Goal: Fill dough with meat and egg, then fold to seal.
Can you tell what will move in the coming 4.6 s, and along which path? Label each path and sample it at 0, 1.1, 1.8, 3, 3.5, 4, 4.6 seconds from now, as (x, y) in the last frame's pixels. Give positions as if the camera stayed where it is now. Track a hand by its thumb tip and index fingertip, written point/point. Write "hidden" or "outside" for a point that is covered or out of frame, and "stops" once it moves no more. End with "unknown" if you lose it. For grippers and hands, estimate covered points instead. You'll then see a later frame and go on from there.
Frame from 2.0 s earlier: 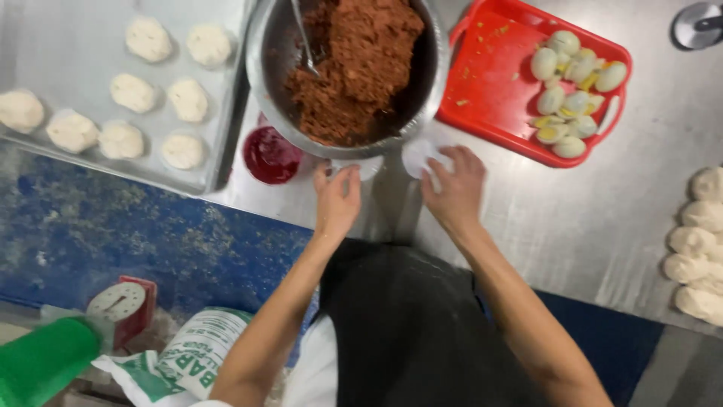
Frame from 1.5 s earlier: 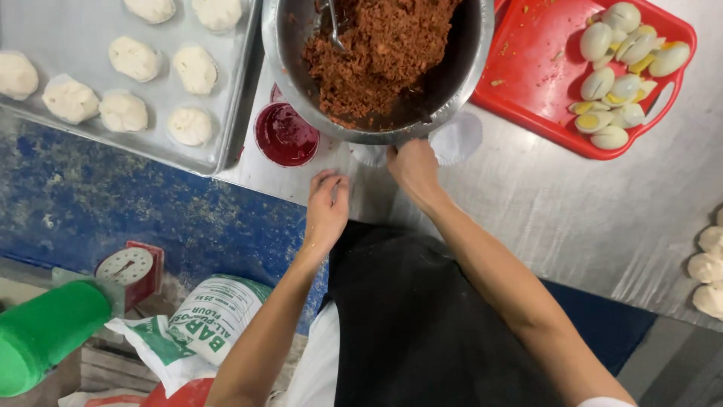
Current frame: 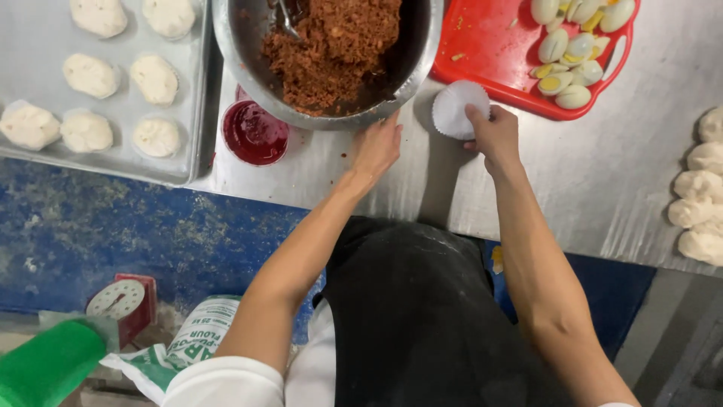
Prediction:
left hand: (394, 129)/(396, 107) (362, 167)/(349, 144) (405, 154)/(414, 143) (328, 183)/(323, 176) (481, 121)/(484, 103) (398, 156)/(391, 152) (396, 183)/(387, 158)
right hand: (471, 107)/(472, 112) (513, 185)/(509, 180) (513, 190)/(508, 184) (503, 186)/(499, 181) stops

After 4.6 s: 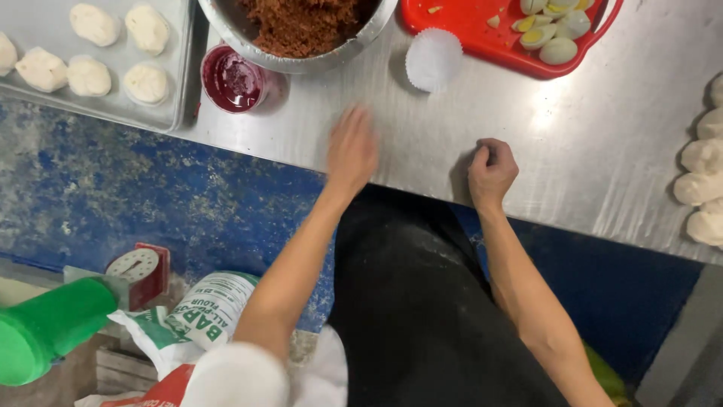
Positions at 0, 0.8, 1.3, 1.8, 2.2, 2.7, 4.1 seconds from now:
left hand: (371, 135)/(361, 108) (245, 253)/(218, 267) (370, 70)/(360, 61) (355, 94)/(361, 83) (464, 36)/(470, 24) (461, 124)/(466, 107) outside
right hand: (488, 146)/(484, 142) (485, 142)/(481, 137) (495, 142)/(491, 137) (492, 144)/(488, 140) (496, 146)/(493, 142) (474, 154)/(470, 149) outside

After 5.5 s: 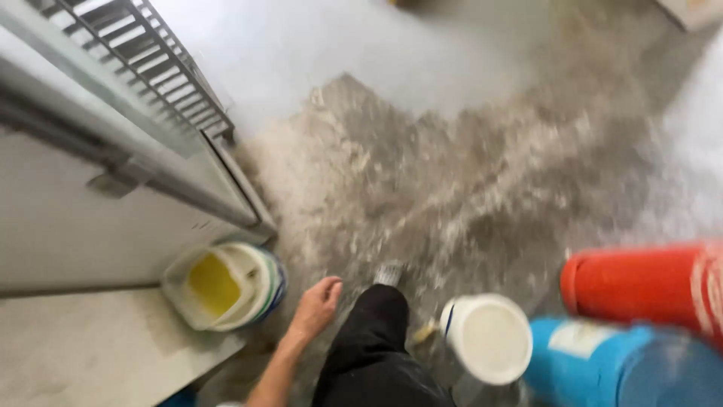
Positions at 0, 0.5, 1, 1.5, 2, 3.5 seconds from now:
left hand: (336, 273)/(335, 268) (367, 196)/(367, 185) (337, 282)/(340, 271) (304, 281)/(298, 262) (174, 321)/(170, 308) outside

